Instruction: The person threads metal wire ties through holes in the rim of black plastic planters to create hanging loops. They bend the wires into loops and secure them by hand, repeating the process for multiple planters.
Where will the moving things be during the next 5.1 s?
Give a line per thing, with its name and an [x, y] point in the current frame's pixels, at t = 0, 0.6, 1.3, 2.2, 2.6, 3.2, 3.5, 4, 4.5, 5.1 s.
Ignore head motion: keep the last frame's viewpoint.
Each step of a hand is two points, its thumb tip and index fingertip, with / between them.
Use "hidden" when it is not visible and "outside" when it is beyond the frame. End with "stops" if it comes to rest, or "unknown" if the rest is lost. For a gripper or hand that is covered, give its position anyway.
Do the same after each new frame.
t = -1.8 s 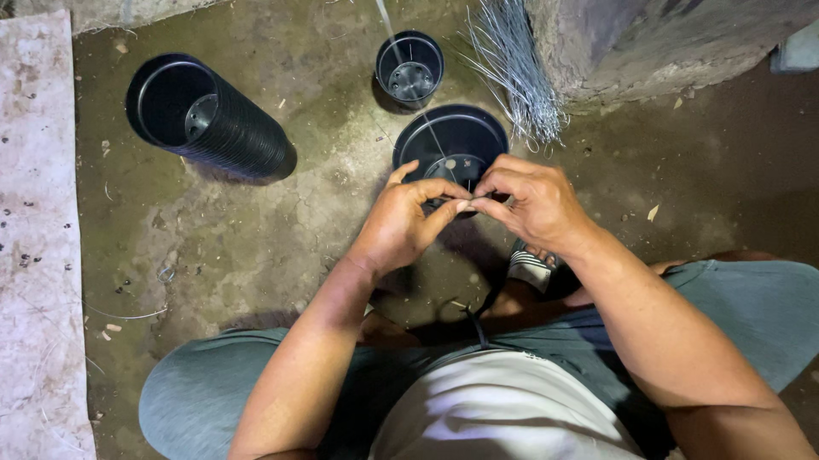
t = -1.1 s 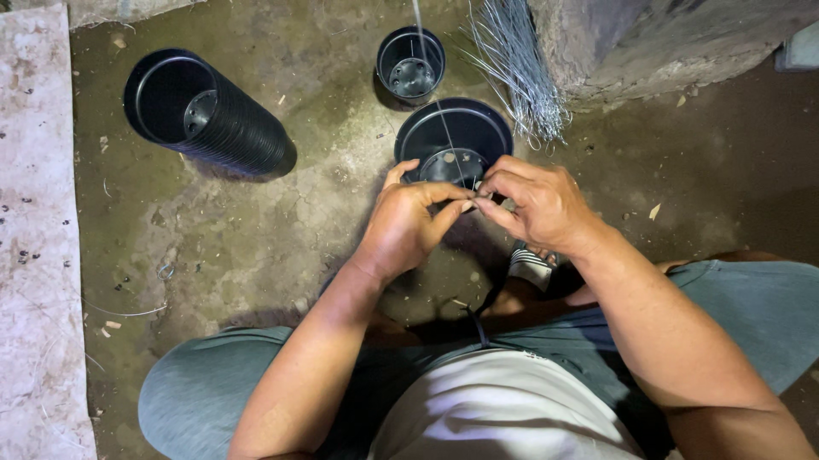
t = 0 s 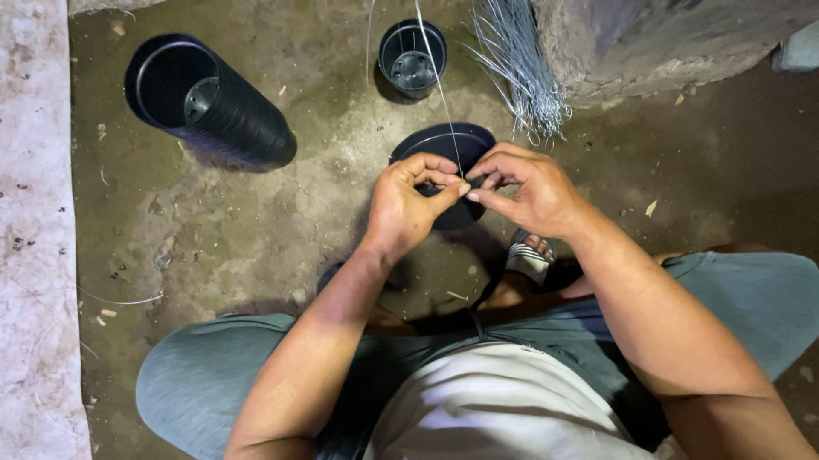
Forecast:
black plastic planter: [445, 172] [454, 199] [445, 208] [452, 215] [457, 179] [442, 169] [434, 173] [432, 159] [392, 228] [445, 236]
thin metal wire hanger: [438, 83] [457, 93] [429, 122] [440, 116] [434, 113] [367, 111] [385, 125] [388, 114] [416, 142] [473, 159]
left hand: [462, 187]/[455, 175] [471, 197]/[472, 178] [453, 177]/[449, 176] [461, 184]/[461, 178] [419, 151]/[409, 158] [349, 106]/[347, 100] [365, 110]/[363, 105] [382, 115]/[383, 101] [404, 139]/[411, 127] [464, 183]/[474, 175]
right hand: [473, 198]/[471, 175] [476, 189]/[475, 189] [467, 201]/[470, 196] [469, 212]/[469, 200] [465, 207]/[475, 199] [458, 213]/[461, 205] [457, 204]/[461, 198] [450, 219]/[451, 196] [452, 163]/[451, 121] [473, 152]/[481, 142]

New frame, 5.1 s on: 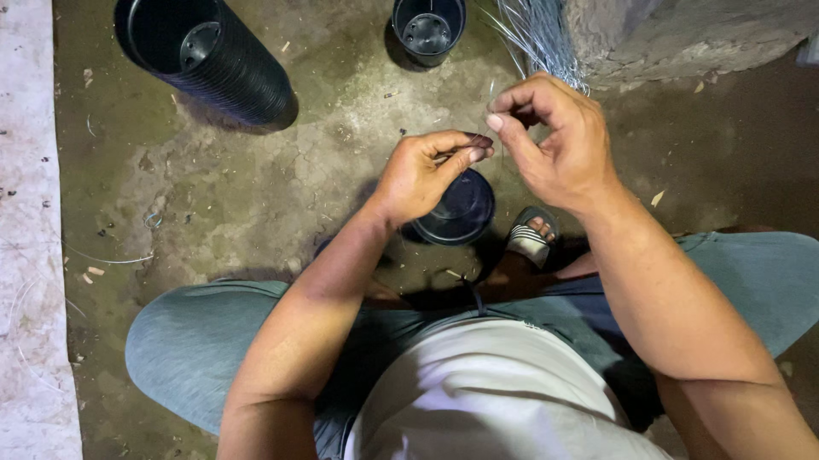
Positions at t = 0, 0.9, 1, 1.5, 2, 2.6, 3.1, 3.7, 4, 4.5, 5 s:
black plastic planter: [454, 208] [444, 219] [449, 215] [465, 212] [445, 159] [434, 5] [425, 15] [427, 20] [430, 24] [413, 30] [412, 30]
thin metal wire hanger: [490, 128] [487, 141] [498, 135] [474, 119] [436, 127] outside outside outside [417, 3] [402, 6] [400, 9]
left hand: [477, 153]/[488, 146] [461, 173]/[464, 148] [447, 196]/[449, 145] [431, 196]/[435, 181] [410, 158]/[411, 144] [367, 90]/[334, 23] [351, 112]/[338, 76] [362, 123]/[353, 85] [370, 130]/[364, 95] [380, 126]/[380, 90] [375, 131]/[380, 95]
right hand: [493, 118]/[502, 108] [485, 140]/[492, 135] [495, 133]/[505, 127] [494, 116]/[514, 71] [463, 211]/[452, 196] [439, 53]/[441, 48] [427, 57]/[434, 56] [426, 68]/[434, 65] [421, 70]/[432, 61] [414, 84]/[418, 61] [538, 105]/[536, 92]

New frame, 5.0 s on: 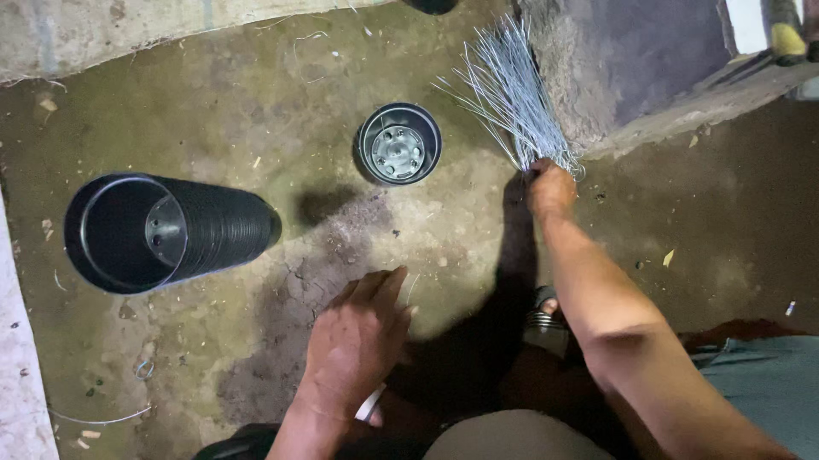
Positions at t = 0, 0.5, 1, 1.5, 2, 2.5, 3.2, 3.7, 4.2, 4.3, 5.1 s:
thin metal wire hanger: hidden [545, 174] [459, 256] [410, 180] [379, 287] [369, 313] [485, 310] [491, 311] [487, 311] [489, 312] [394, 397]
left hand: [403, 315]/[399, 271] [412, 324]/[398, 282] [423, 314]/[423, 293] [456, 304]/[461, 295] [358, 264]/[367, 249] [311, 267]/[321, 250] [481, 334]/[489, 322] [483, 336]/[489, 323] [482, 337]/[487, 324] [481, 337]/[487, 326] [500, 360]/[498, 345]
right hand: [538, 178]/[533, 163] [530, 188]/[538, 180] [456, 264]/[454, 262] [465, 322]/[462, 319] [460, 373]/[461, 364] [453, 384]/[458, 376] [497, 301]/[492, 295] [505, 300]/[505, 298] [501, 300]/[500, 297] [503, 300]/[499, 298] [518, 351]/[512, 337]

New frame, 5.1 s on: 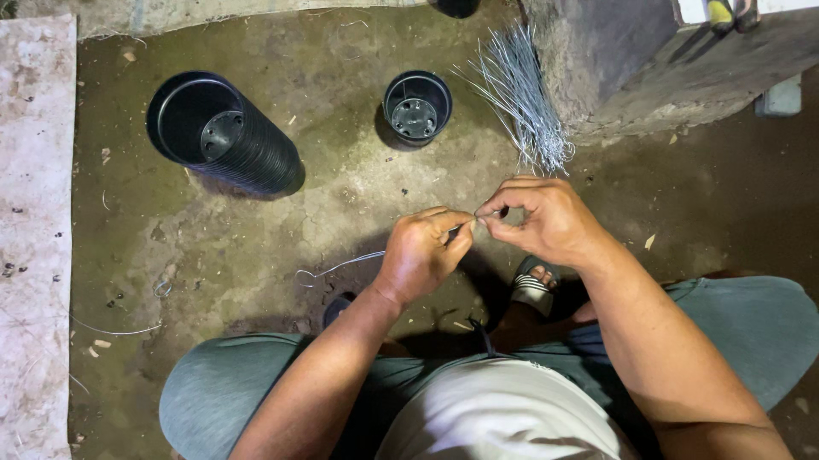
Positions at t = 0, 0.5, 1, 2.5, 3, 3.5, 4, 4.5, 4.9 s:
thin metal wire hanger: [381, 253] [469, 197] [447, 207] [452, 223] [452, 231] [456, 224] [457, 234] [457, 224] [453, 232]
left hand: [471, 230]/[471, 220] [469, 203]/[472, 192] [437, 223]/[436, 212] [442, 200]/[443, 181] [436, 191]/[436, 175] [443, 203]/[438, 182] [446, 208]/[449, 184] stops
right hand: [487, 225]/[483, 211] [476, 200]/[485, 198] [522, 182]/[526, 145] [479, 202]/[474, 208] [456, 242]/[459, 235] [458, 234]/[459, 227] [465, 219]/[466, 230] [465, 218]/[460, 231] [458, 225]/[448, 225]

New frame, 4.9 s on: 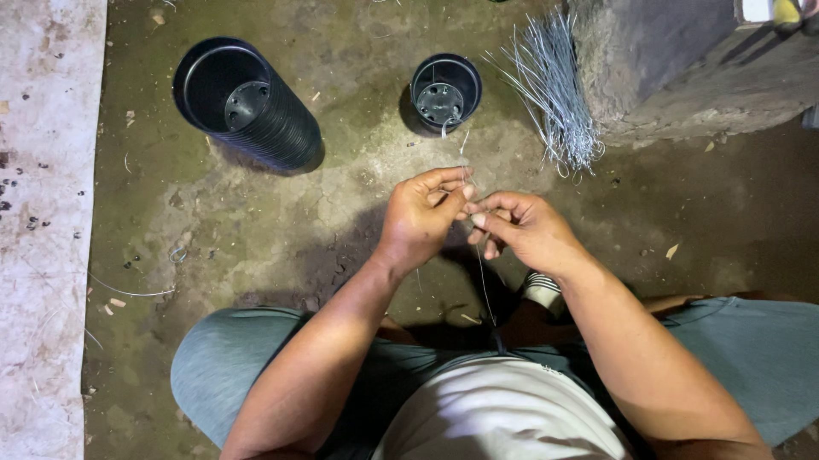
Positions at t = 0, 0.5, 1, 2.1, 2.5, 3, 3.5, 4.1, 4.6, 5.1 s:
thin metal wire hanger: [473, 224] [461, 221] [490, 213] [469, 210] [467, 222] [406, 160] [421, 171] [510, 105] [512, 94] [521, 102]
left hand: [469, 192]/[473, 172] [466, 189]/[470, 173] [467, 190]/[468, 175] [459, 180]/[469, 164] [457, 175]/[472, 159] [372, 118]/[374, 96] [398, 130]/[400, 108] [271, 135]/[257, 125] [279, 106]/[274, 103] [259, 95]/[258, 89]
right hand: [479, 217]/[468, 217] [493, 209]/[490, 214] [497, 209]/[494, 218] [502, 194]/[493, 204] [493, 199]/[484, 207] [481, 234]/[474, 225] [469, 269]/[463, 266] [483, 226]/[475, 219] [477, 230]/[468, 223] [479, 219]/[470, 210]

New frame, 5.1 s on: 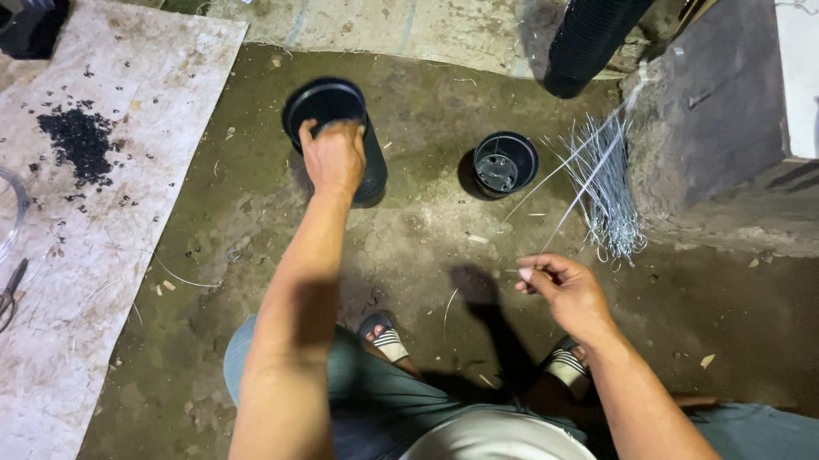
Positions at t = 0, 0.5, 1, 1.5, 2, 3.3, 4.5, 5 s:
thin metal wire hanger: [585, 176] [767, 153] [772, 138] [594, 169] [580, 168] [522, 138] [548, 170] [581, 178]
black plastic planter: [325, 115] [482, 196] [554, 260] [542, 245] [523, 239] [531, 286] [532, 280] [539, 296]
left hand: [360, 127]/[360, 123] [452, 172]/[456, 161] [532, 255]/[532, 238] [534, 264]/[536, 249] [534, 269]/[537, 255] [532, 265]/[530, 258] [533, 280]/[529, 270] [542, 288]/[545, 269]
right hand: [525, 272]/[518, 263] [614, 247]/[616, 229] [591, 254]/[597, 233] [579, 255]/[581, 236] [565, 259]/[564, 242] [540, 278]/[545, 255] [548, 289]/[548, 271] [545, 280]/[544, 281]

